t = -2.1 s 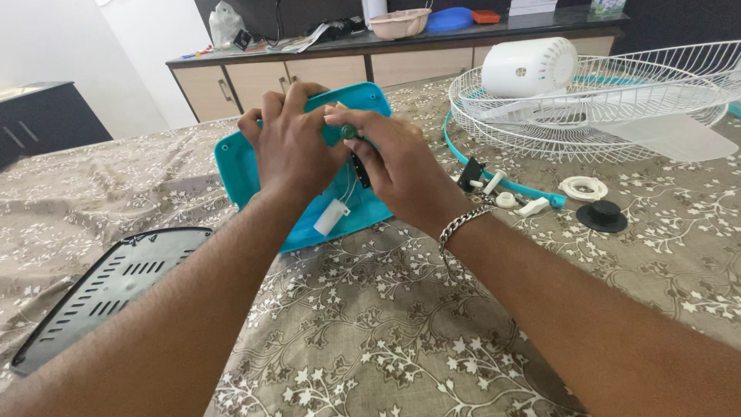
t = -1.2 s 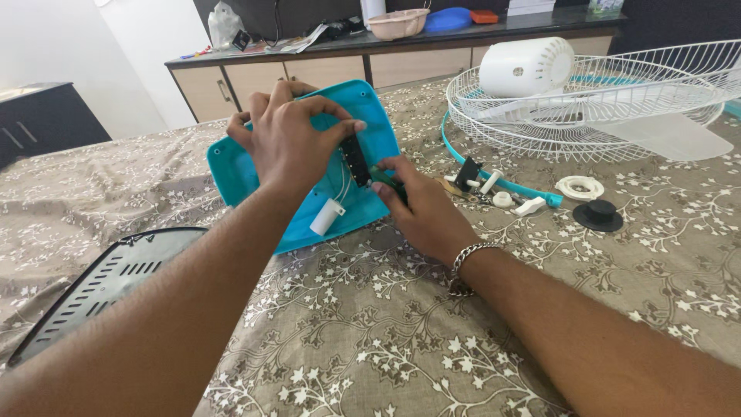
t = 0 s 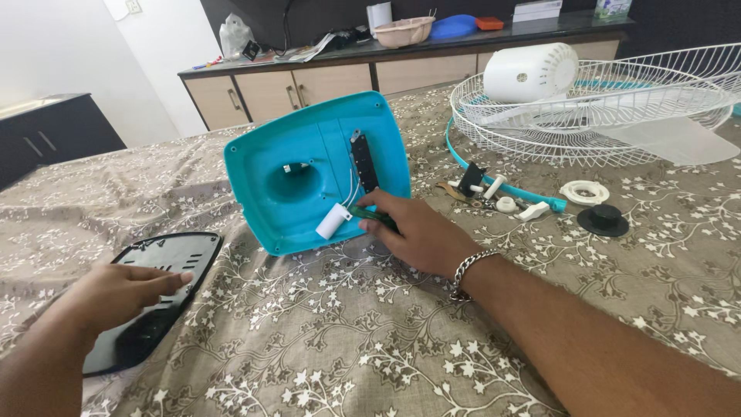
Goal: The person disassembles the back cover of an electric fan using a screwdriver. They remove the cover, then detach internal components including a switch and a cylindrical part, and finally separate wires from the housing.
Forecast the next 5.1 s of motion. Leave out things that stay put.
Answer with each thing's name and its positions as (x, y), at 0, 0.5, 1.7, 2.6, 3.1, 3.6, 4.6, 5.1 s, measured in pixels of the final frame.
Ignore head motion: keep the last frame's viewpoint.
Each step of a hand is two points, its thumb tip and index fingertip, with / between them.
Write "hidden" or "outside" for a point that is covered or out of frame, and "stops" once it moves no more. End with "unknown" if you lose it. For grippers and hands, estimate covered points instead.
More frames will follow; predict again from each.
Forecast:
green-handled screwdriver: (370, 215) (382, 201) (362, 173) (403, 184) (446, 174) (431, 197) (428, 171) (412, 207)
black push-button switch: (364, 162) (364, 162) (352, 153) (387, 167) (423, 193) (412, 216) hidden hidden
white cylindrical capacitor with wires: (332, 221) (332, 221) (332, 221) (337, 224) (328, 222) (327, 221) (356, 198) (363, 212)
teal fan base housing: (318, 173) (318, 173) (316, 174) (316, 167) (311, 167) (307, 161) stops
left hand: (185, 277)/(171, 284) (185, 236)/(177, 237) (268, 199)/(256, 189) (347, 243)/(338, 203) (336, 233)/(329, 212) (329, 233)/(328, 209) (362, 192)/(357, 178) (366, 207)/(365, 188)
right hand: (360, 227)/(360, 206) (372, 211)/(382, 199) (352, 188)/(377, 168) (384, 198)/(403, 171) (437, 177)/(444, 180) (424, 206)/(438, 201) (434, 187)/(435, 163) (404, 213)/(400, 180)

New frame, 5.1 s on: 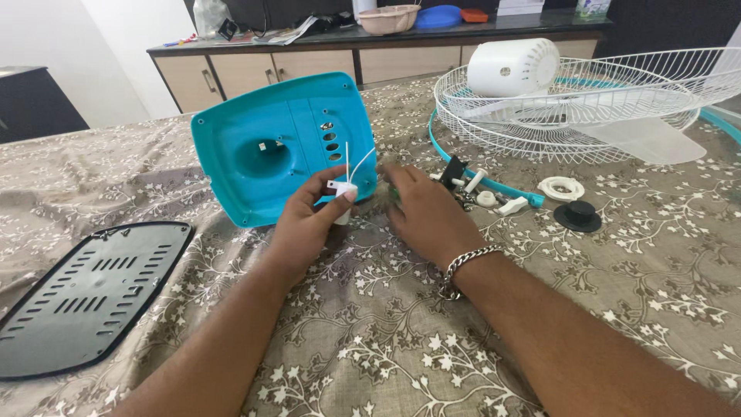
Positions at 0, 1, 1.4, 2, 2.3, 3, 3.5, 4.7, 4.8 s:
green-handled screwdriver: (395, 195) hidden hidden (399, 194) (399, 194) (399, 194) (403, 195) (392, 166) (390, 172)
white cylindrical capacitor with wires: (344, 199) (322, 198) (330, 206) (323, 205) (324, 208) (321, 209) (340, 221) stops
left hand: (347, 194)/(347, 174) (340, 186)/(340, 191) (358, 200)/(355, 190) (351, 196)/(347, 190) (355, 199)/(353, 192) (342, 206)/(341, 199) (351, 227)/(360, 207) (359, 233)/(364, 227) (360, 234)/(364, 227)
right hand: (386, 202)/(383, 167) (363, 198)/(367, 189) (366, 198)/(370, 189) (368, 197)/(369, 175) (369, 204)/(374, 195) (399, 186)/(404, 179) (403, 206)/(405, 188) (387, 173)/(393, 172) (380, 174)/(393, 164)

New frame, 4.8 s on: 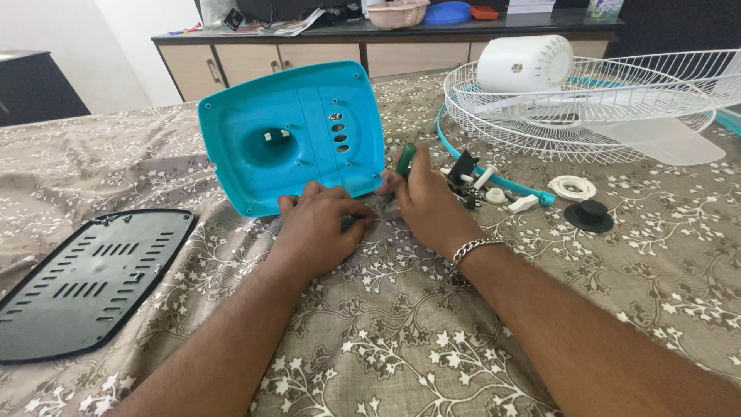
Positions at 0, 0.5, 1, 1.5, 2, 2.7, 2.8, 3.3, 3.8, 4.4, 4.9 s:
green-handled screwdriver: (402, 167) (398, 168) (402, 170) (407, 166) (402, 169) (401, 167) (403, 165) (412, 151) (396, 153) (394, 159) (380, 174)
white cylindrical capacitor with wires: (348, 220) (349, 220) (349, 220) (347, 217) (347, 219) (347, 220) (345, 219) (351, 203) (352, 190) (349, 193) (346, 216)
left hand: (366, 229)/(370, 223) (363, 227)/(367, 219) (365, 228)/(370, 221) (364, 224)/(366, 217) (364, 223)/(367, 216) (361, 225)/(368, 219) (360, 222)/(367, 215) (354, 209)/(350, 202) (348, 195)/(355, 185) (352, 200)/(355, 191) (369, 212)/(363, 206)
right hand: (388, 169)/(402, 159) (383, 200)/(390, 190) (385, 201)/(392, 191) (391, 199)/(399, 193) (384, 199)/(394, 194) (387, 201)/(394, 193) (388, 195)/(392, 188) (393, 174)/(399, 173) (375, 195)/(382, 170) (383, 193)/(393, 185) (383, 216)/(398, 199)

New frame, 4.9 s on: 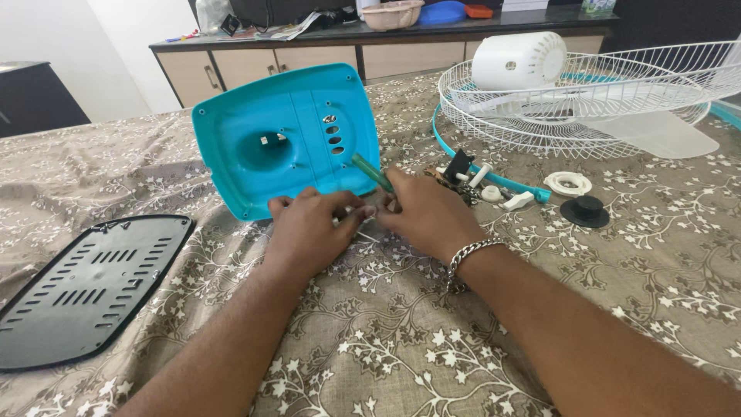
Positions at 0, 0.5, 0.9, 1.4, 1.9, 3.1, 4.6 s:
green-handled screwdriver: (375, 176) (389, 164) (394, 169) (394, 170) (395, 171) (392, 174) (384, 164)
left hand: (366, 214)/(360, 208) (367, 231)/(362, 222) stops
right hand: (381, 217)/(395, 200) (375, 173)/(384, 182) (377, 191)/(379, 181) (368, 199)/(384, 196) (375, 194)/(385, 194) (373, 201)/(386, 199) (382, 191)/(392, 169)

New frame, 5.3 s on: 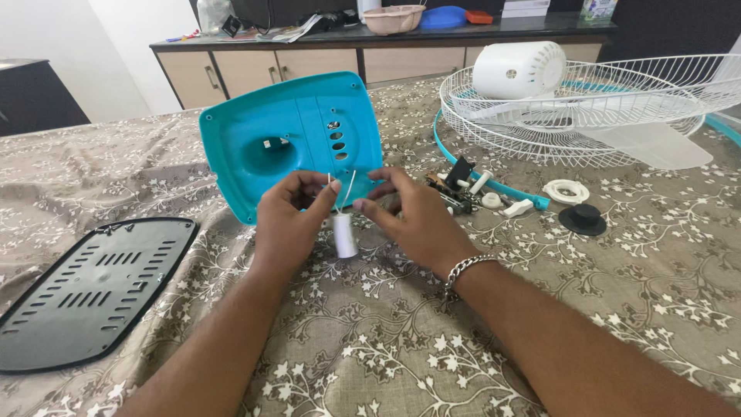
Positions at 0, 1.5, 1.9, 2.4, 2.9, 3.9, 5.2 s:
white cylindrical capacitor with wires: (344, 235) (385, 232) (388, 240) (392, 248) (400, 244) hidden hidden
left hand: (336, 186)/(330, 187) (339, 188)/(336, 176) (329, 183)/(345, 190) (347, 200)/(346, 198) (327, 184)/(347, 204) (333, 188)/(349, 207) (339, 197)/(351, 220)
right hand: (362, 208)/(375, 184) (361, 191)/(364, 186) (365, 197)/(364, 191) (365, 198)/(366, 196) (362, 210)/(365, 200) (364, 209)/(361, 198) (366, 214)/(362, 205)

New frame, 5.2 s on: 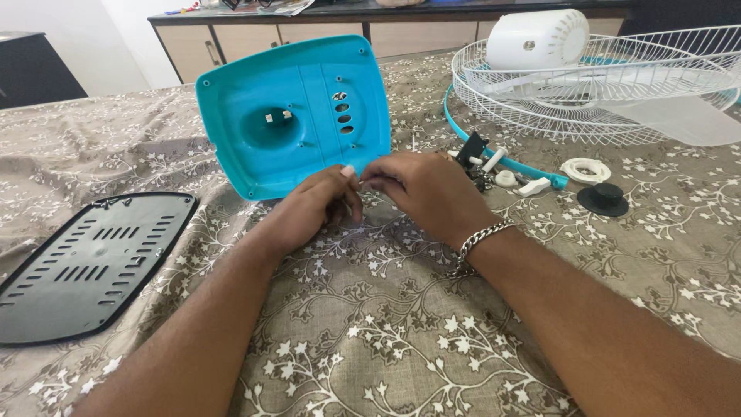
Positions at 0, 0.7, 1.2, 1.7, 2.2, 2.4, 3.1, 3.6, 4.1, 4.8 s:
left hand: (346, 168)/(358, 193) (349, 172)/(351, 180) (349, 171)/(354, 188) (353, 177)/(360, 193) (353, 174)/(355, 189) (353, 172)/(350, 172) (356, 178)/(361, 190) (356, 177)/(355, 176) (351, 171)/(361, 189) (350, 167)/(354, 177)

